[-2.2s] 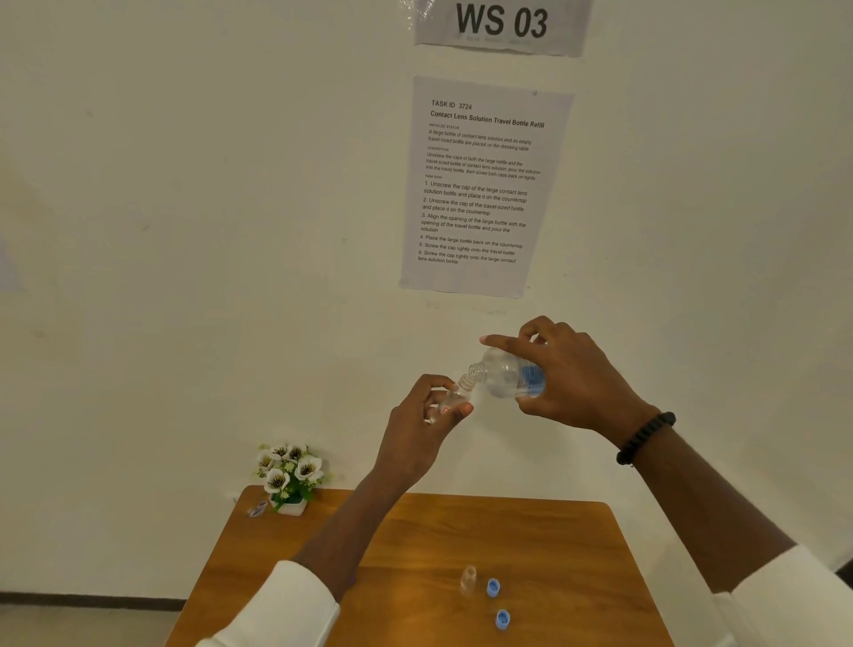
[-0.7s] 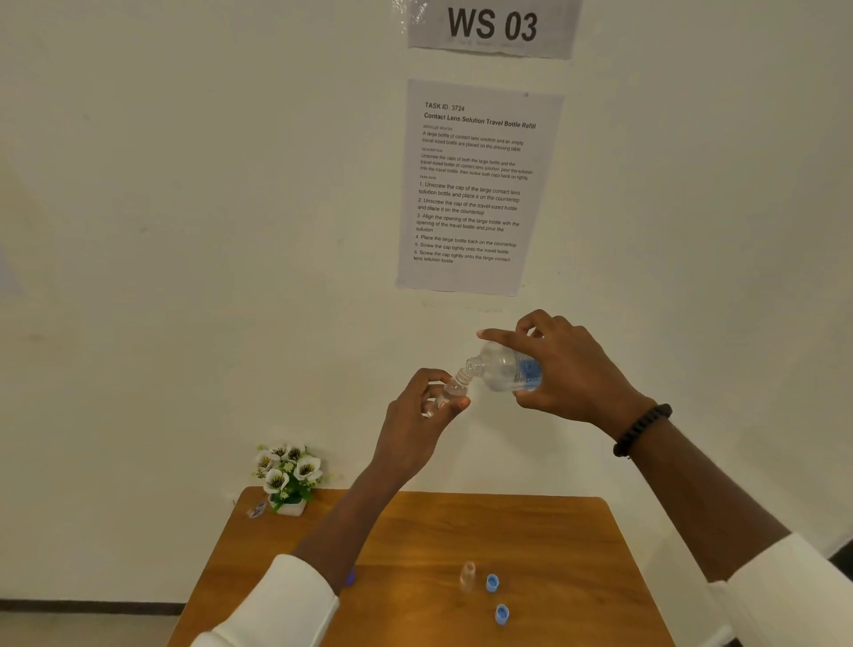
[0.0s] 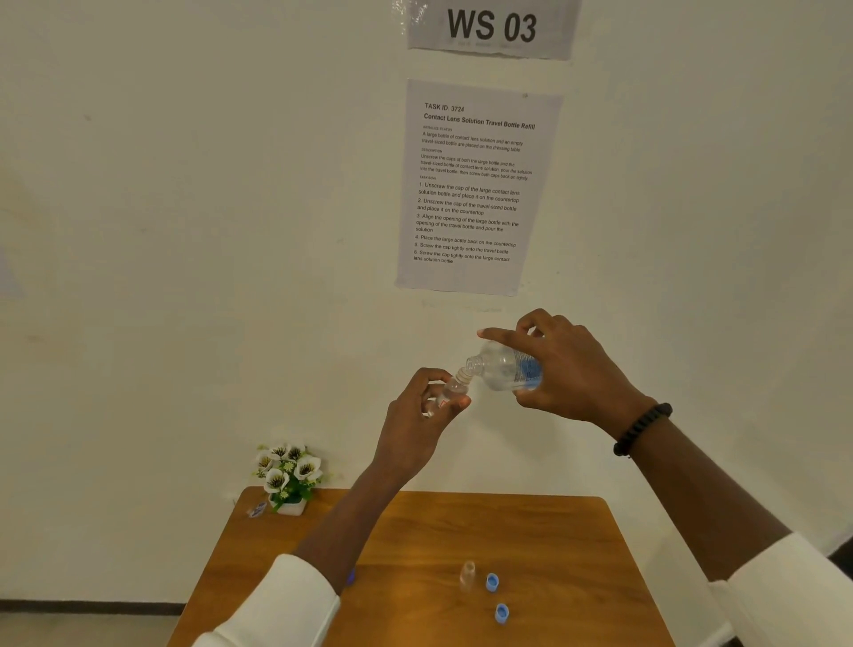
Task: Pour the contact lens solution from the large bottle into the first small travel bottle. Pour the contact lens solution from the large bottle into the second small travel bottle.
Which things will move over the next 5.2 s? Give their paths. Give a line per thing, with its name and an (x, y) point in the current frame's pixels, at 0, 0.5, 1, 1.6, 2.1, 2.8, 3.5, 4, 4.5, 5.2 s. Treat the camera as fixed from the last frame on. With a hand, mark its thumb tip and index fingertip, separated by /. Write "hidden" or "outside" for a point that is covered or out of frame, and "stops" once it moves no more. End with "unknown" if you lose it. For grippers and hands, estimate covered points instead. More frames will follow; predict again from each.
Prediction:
large clear solution bottle with blue label: (507, 368) (507, 368) (507, 369) (506, 369) (504, 375) (535, 489) (538, 560) (533, 559) (533, 558) (537, 470)
small clear travel bottle: (450, 391) (450, 391) (451, 391) (451, 391) (452, 390) (463, 515) (445, 587) stops
small clear travel bottle: (467, 575) (467, 575) (467, 575) (467, 575) (467, 575) (467, 575) (467, 575) (467, 575) (471, 573) (492, 454)
left hand: (465, 392)/(448, 374) (465, 393)/(448, 374) (466, 394)/(448, 375) (466, 394)/(448, 376) (467, 397)/(447, 381) (479, 525)/(466, 504) (456, 592)/(449, 577) (465, 598)/(440, 556) (476, 587)/(465, 558) (503, 472)/(491, 456)
right hand: (512, 393)/(489, 326) (513, 393)/(489, 325) (512, 394)/(490, 326) (510, 395)/(491, 326) (501, 406)/(493, 337) (512, 498)/(538, 447) (519, 574)/(545, 533) (515, 573)/(541, 531) (515, 571)/(540, 532) (519, 483)/(542, 443)

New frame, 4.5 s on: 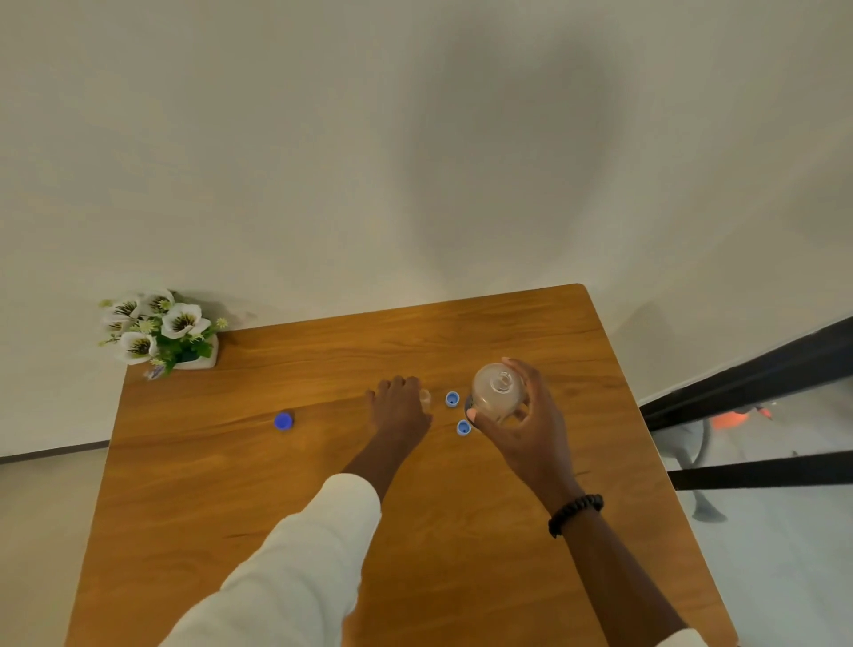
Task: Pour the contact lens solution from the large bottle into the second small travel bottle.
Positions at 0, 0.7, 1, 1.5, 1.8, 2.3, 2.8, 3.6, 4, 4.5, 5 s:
large clear solution bottle with blue label: (496, 394) (501, 294) (452, 173) (351, 163) (373, 168) (381, 163) (397, 147) (386, 123) (391, 127) (393, 116) (391, 111)
small clear travel bottle: (425, 399) (427, 278) (326, 185) (206, 221) (215, 241) (230, 244) (242, 228) (263, 213) (268, 217) (260, 212) (250, 208)
left hand: (432, 413)/(418, 383) (446, 303)/(426, 280) (349, 224)/(322, 187) (246, 280)/(221, 214) (247, 300)/(230, 226) (250, 297)/(246, 230) (253, 281)/(255, 210) (278, 262)/(261, 202) (284, 261)/(271, 202) (271, 262)/(273, 194) (266, 257)/(272, 196)
right hand: (472, 413)/(506, 361) (472, 318)/(510, 246) (413, 231)/(447, 82) (336, 219)/(280, 53) (368, 233)/(305, 44) (392, 225)/(350, 45) (409, 205)/(358, 25) (409, 194)/outside (415, 194)/outside (423, 184)/outside (425, 176)/outside

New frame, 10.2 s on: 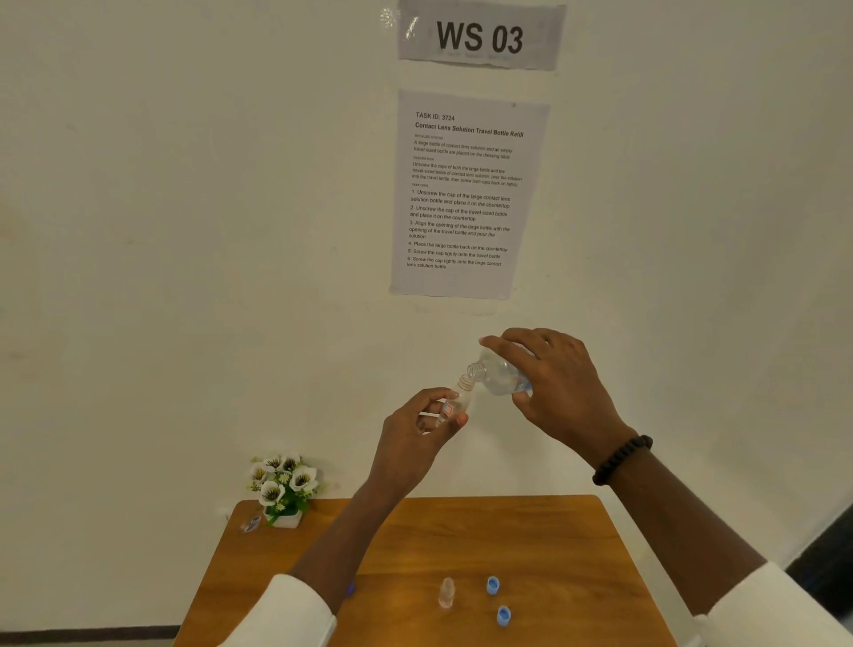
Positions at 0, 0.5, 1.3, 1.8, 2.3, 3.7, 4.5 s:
large clear solution bottle with blue label: (500, 374) (499, 374) (500, 372) (500, 371) (500, 372) (503, 368) (505, 352)
small clear travel bottle: (457, 399) (458, 399) (457, 399) (457, 398) (457, 399) (459, 393) (461, 377)
left hand: (464, 412)/(453, 390) (464, 411)/(453, 390) (465, 409)/(454, 388) (466, 411)/(456, 389) (465, 411)/(455, 389) (465, 406)/(454, 382) (467, 391)/(455, 367)
right hand: (510, 394)/(494, 341) (511, 394)/(494, 341) (513, 393)/(494, 339) (514, 392)/(493, 338) (514, 392)/(493, 340) (518, 387)/(496, 335) (521, 371)/(499, 319)

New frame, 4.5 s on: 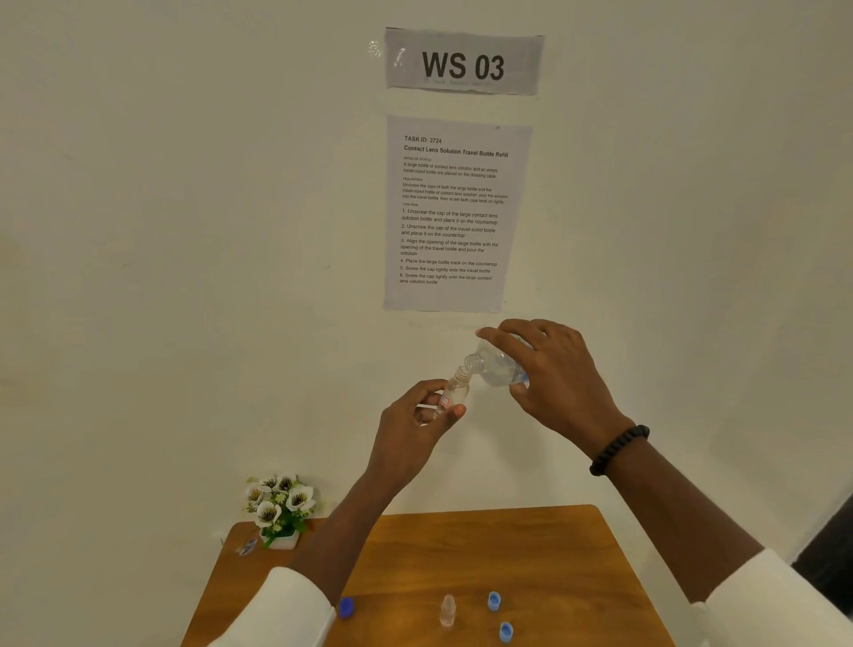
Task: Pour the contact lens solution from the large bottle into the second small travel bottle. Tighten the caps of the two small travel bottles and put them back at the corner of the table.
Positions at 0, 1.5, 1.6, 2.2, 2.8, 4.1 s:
large clear solution bottle with blue label: (497, 364) (492, 432) (477, 461) (378, 597) hidden (373, 585)
small clear travel bottle: (454, 390) (446, 426) (430, 439) (349, 537) (376, 542) (480, 626)
left hand: (460, 403)/(448, 380) (456, 441)/(443, 421) (442, 456)/(428, 436) (360, 551)/(349, 530) (386, 555)/(377, 536) outside
right hand: (513, 382)/(490, 332) (469, 449)/(494, 395) (454, 479)/(478, 424) (366, 620)/(377, 576) (359, 616)/(367, 562) (476, 633)/(476, 612)

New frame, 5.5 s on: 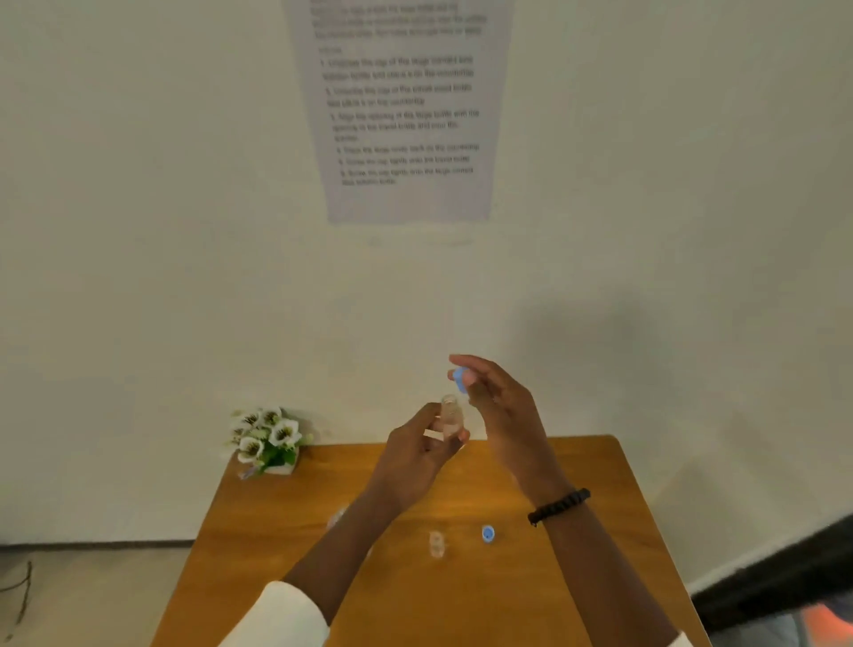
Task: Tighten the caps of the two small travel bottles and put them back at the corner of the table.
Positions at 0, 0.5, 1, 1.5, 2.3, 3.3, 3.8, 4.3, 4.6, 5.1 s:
small clear travel bottle: (450, 415) (433, 347) (427, 361) (416, 346) (424, 347) (431, 352) (427, 352) (423, 358) (429, 360) (439, 357)
light blue bottle cap: (461, 379) (432, 311) (424, 316) (414, 304) (422, 307) (429, 312) (426, 311) (425, 316) (420, 328) (443, 322)
left hand: (465, 430)/(459, 417) (444, 360)/(443, 340) (440, 363)/(442, 350) (429, 350)/(431, 335) (437, 348)/(436, 334) (442, 351)/(447, 335) (439, 352)/(443, 334) (434, 355)/(441, 338) (440, 366)/(445, 344) (447, 363)/(452, 339)
right hand: (466, 376)/(453, 362) (439, 305)/(435, 294) (414, 311)/(402, 292) (405, 304)/(403, 280) (399, 300)/(412, 273) (413, 313)/(420, 288) (410, 311)/(418, 306) (410, 317)/(414, 305) (415, 323)/(412, 307) (434, 324)/(445, 311)

